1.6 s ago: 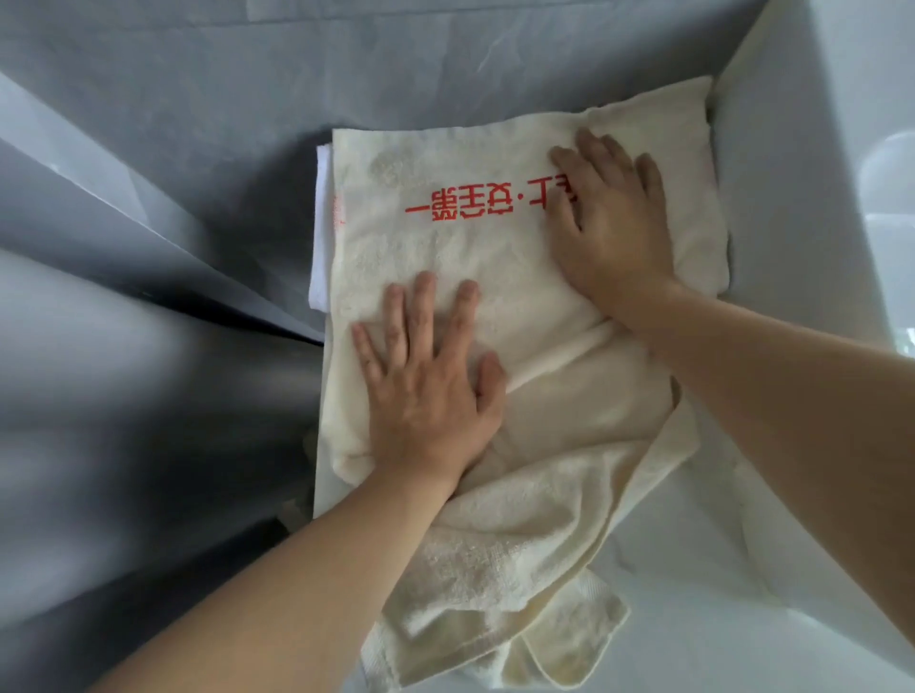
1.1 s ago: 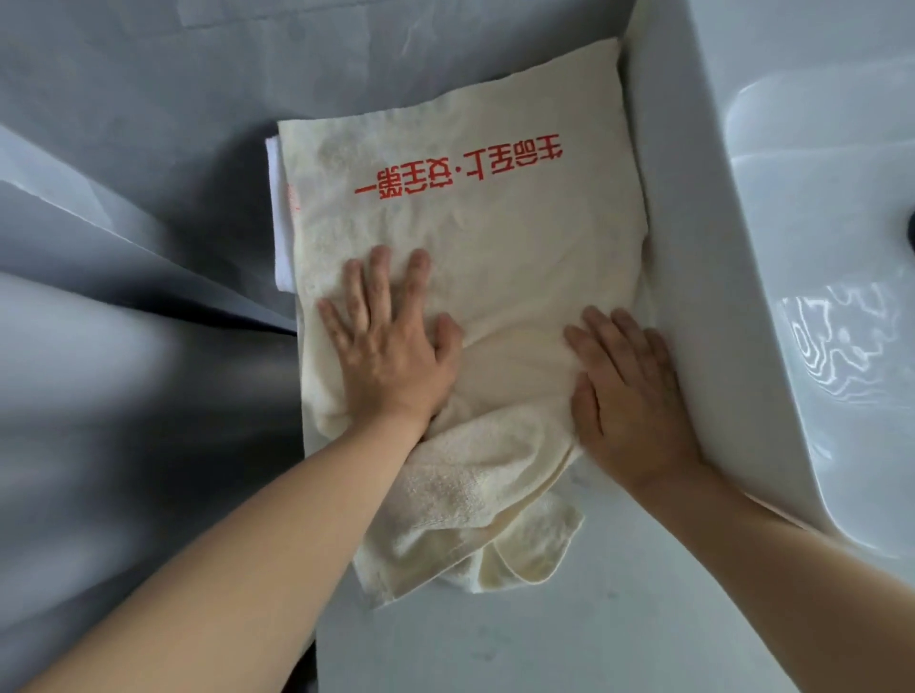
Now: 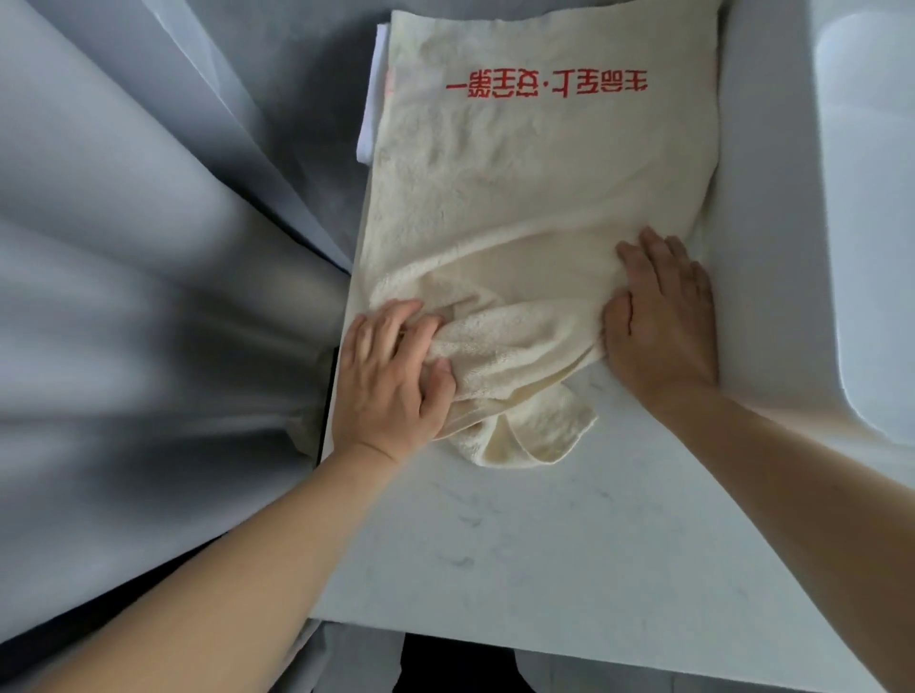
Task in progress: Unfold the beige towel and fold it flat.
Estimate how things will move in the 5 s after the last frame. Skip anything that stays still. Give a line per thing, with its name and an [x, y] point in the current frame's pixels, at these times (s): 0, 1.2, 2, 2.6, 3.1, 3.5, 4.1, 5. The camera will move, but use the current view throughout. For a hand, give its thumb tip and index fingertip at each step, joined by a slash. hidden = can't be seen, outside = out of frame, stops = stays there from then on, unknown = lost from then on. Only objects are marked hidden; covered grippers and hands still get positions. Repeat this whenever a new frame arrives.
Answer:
beige towel with red lettering: [522, 229] [521, 273] [529, 341] [520, 357] [499, 425] [501, 401] [518, 408] [501, 361]
left hand: [435, 362]/[433, 326] [423, 346]/[416, 332] [442, 445]/[431, 420] [443, 441]/[443, 435] [362, 575]/[364, 557] [367, 409]/[379, 369] [321, 413]/[326, 361] [387, 191]/[356, 187]
right hand: [624, 293]/[627, 248] [627, 431]/[631, 383] [662, 442]/[646, 410] [567, 489]/[570, 432] [595, 441]/[608, 416] [547, 461]/[559, 472] [690, 510]/[686, 534] [527, 310]/[550, 252]

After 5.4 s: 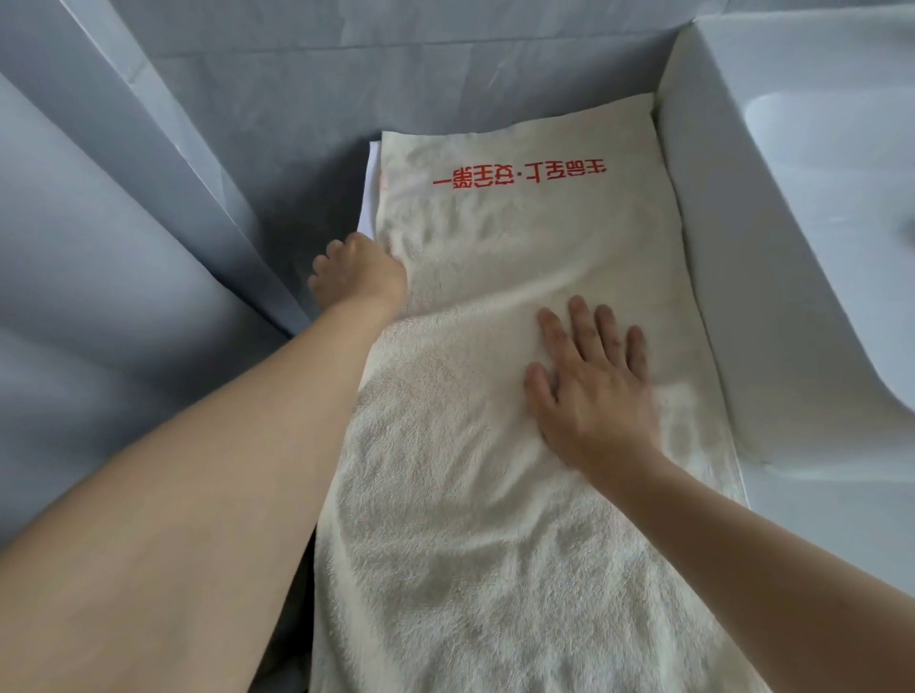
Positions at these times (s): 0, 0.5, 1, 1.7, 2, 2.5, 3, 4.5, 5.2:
beige towel with red lettering: [515, 400] [520, 397] [527, 429] [544, 470] [545, 482] [543, 477] [548, 471] [527, 345] [533, 317]
left hand: [381, 247]/[357, 251] [453, 349]/[443, 309] [477, 405]/[461, 341] [481, 511]/[462, 431] [473, 533]/[442, 448] [429, 611]/[402, 508] outside/[528, 618] [421, 375]/[426, 352] [410, 372]/[406, 356]
right hand: [538, 363]/[550, 306] [540, 362]/[549, 306] [583, 391]/[586, 327] [614, 536]/[619, 445] [628, 571]/[644, 470] [677, 608]/[701, 503] [613, 613]/[628, 515] [635, 338]/[620, 331] [639, 362]/[641, 361]

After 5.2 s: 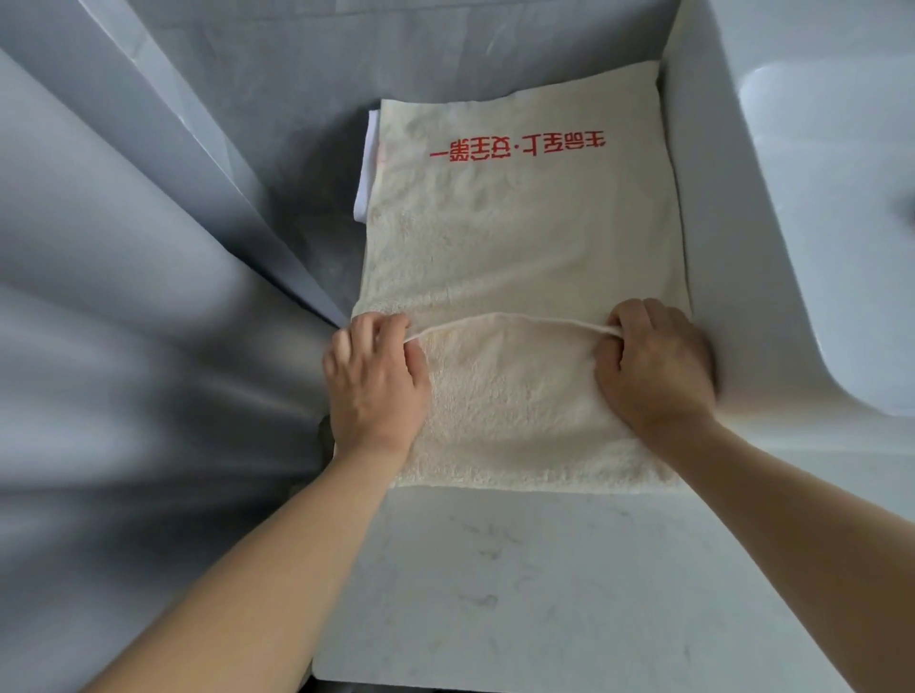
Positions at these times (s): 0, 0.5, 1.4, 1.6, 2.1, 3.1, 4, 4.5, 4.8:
beige towel with red lettering: [522, 293] [520, 289] [514, 260] [514, 246] [521, 235] [523, 225] [519, 221] stops
left hand: [405, 344]/[403, 329] [402, 346]/[405, 338] [400, 224]/[408, 223] [386, 162]/[385, 142] [380, 116]/[387, 116] [505, 124]/[501, 118] [513, 96]/[504, 106] stops
right hand: [620, 337]/[624, 336] [623, 332]/[624, 336] [586, 238]/[592, 234] [619, 154]/[619, 145] [619, 114]/[626, 97] [652, 63]/[669, 55] [580, 141]/[583, 128] [573, 131]/[596, 98] [569, 136]/[577, 110]

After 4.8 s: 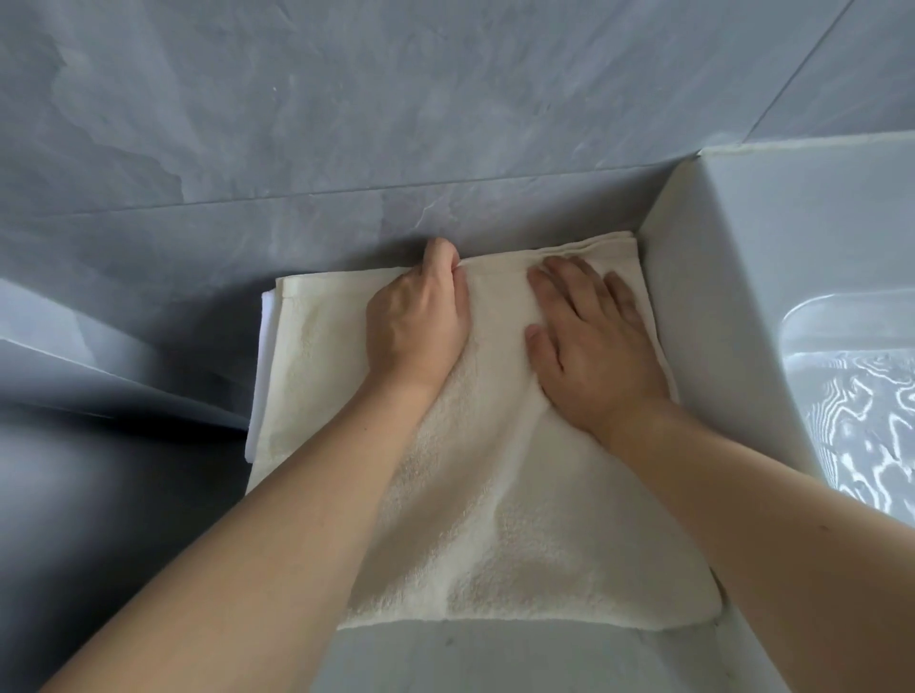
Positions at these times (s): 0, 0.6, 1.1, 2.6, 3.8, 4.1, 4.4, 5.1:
beige towel with red lettering: [472, 429] [472, 428] [480, 435] [453, 455] [464, 479] [466, 479] [468, 471] [483, 480]
left hand: [453, 269]/[446, 268] [428, 394]/[414, 326] [414, 395]/[406, 329] [230, 556]/[229, 574] [279, 597]/[295, 590] [234, 631]/[204, 590] [446, 570]/[433, 484] [303, 555]/[273, 551]
right hand: [535, 326]/[541, 274] [513, 378]/[527, 318] [543, 507]/[541, 430] [501, 509]/[512, 416] [584, 638]/[568, 613] [595, 671]/[583, 587] [560, 609]/[568, 498] [476, 632]/[495, 529]

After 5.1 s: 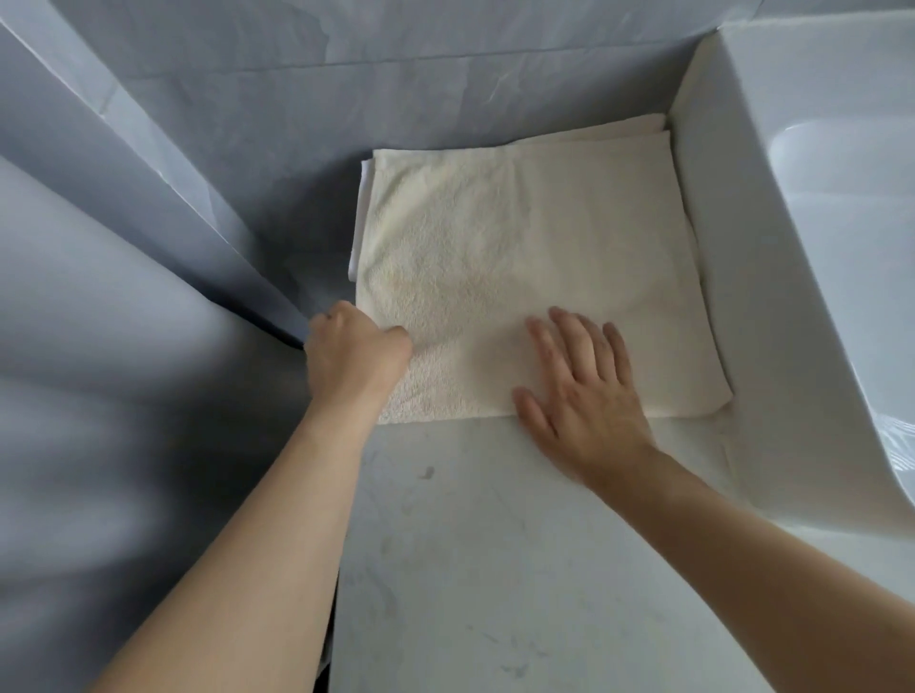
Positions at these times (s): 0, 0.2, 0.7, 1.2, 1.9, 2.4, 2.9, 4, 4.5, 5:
beige towel with red lettering: [536, 279] [533, 282] [537, 273] [536, 271] [530, 250] [529, 226] [521, 200] stops
left hand: [393, 338]/[370, 337] [386, 324]/[372, 322] [392, 305]/[393, 303] [421, 335]/[403, 324] [474, 394]/[472, 355] [367, 257]/[361, 271] [350, 142]/[349, 151] [468, 208]/[432, 156] [468, 209]/[442, 161] [511, 357]/[495, 304]
right hand: [526, 386]/[542, 324] [514, 401]/[526, 358] [528, 391]/[531, 358] [553, 407]/[553, 353] [642, 331]/[635, 328] [659, 224]/[638, 207] [666, 126]/[655, 111] [577, 189]/[596, 148] [572, 211]/[592, 175] [610, 380]/[612, 331]

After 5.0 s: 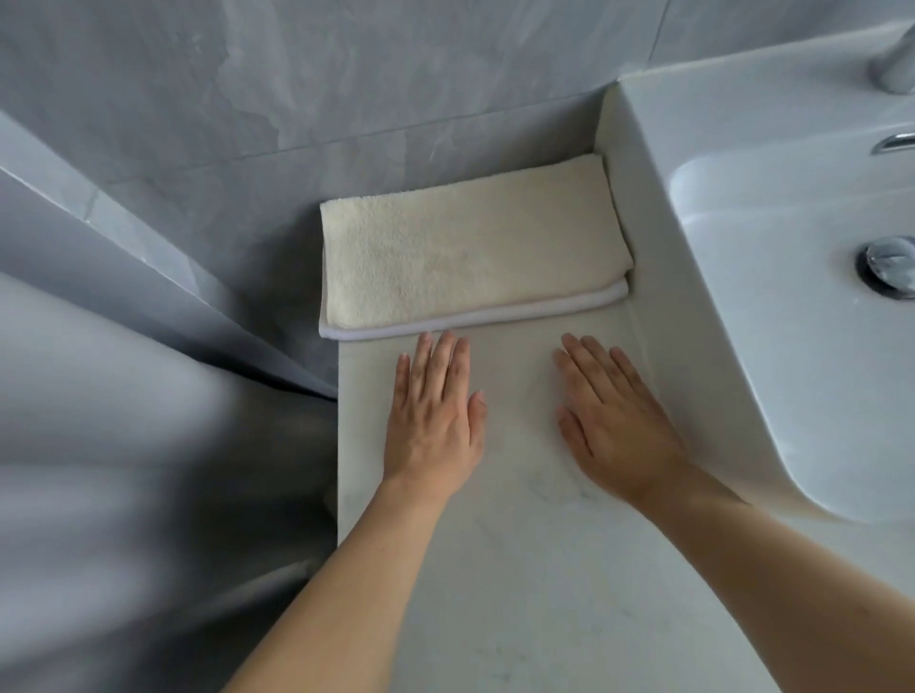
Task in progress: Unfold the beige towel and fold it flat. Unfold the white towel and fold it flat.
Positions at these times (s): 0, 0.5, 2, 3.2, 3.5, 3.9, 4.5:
left hand: [473, 391]/[456, 343] [623, 509]/[587, 465] outside outside outside outside outside
right hand: [563, 401]/[563, 354] [730, 594]/[689, 524] outside outside outside outside outside

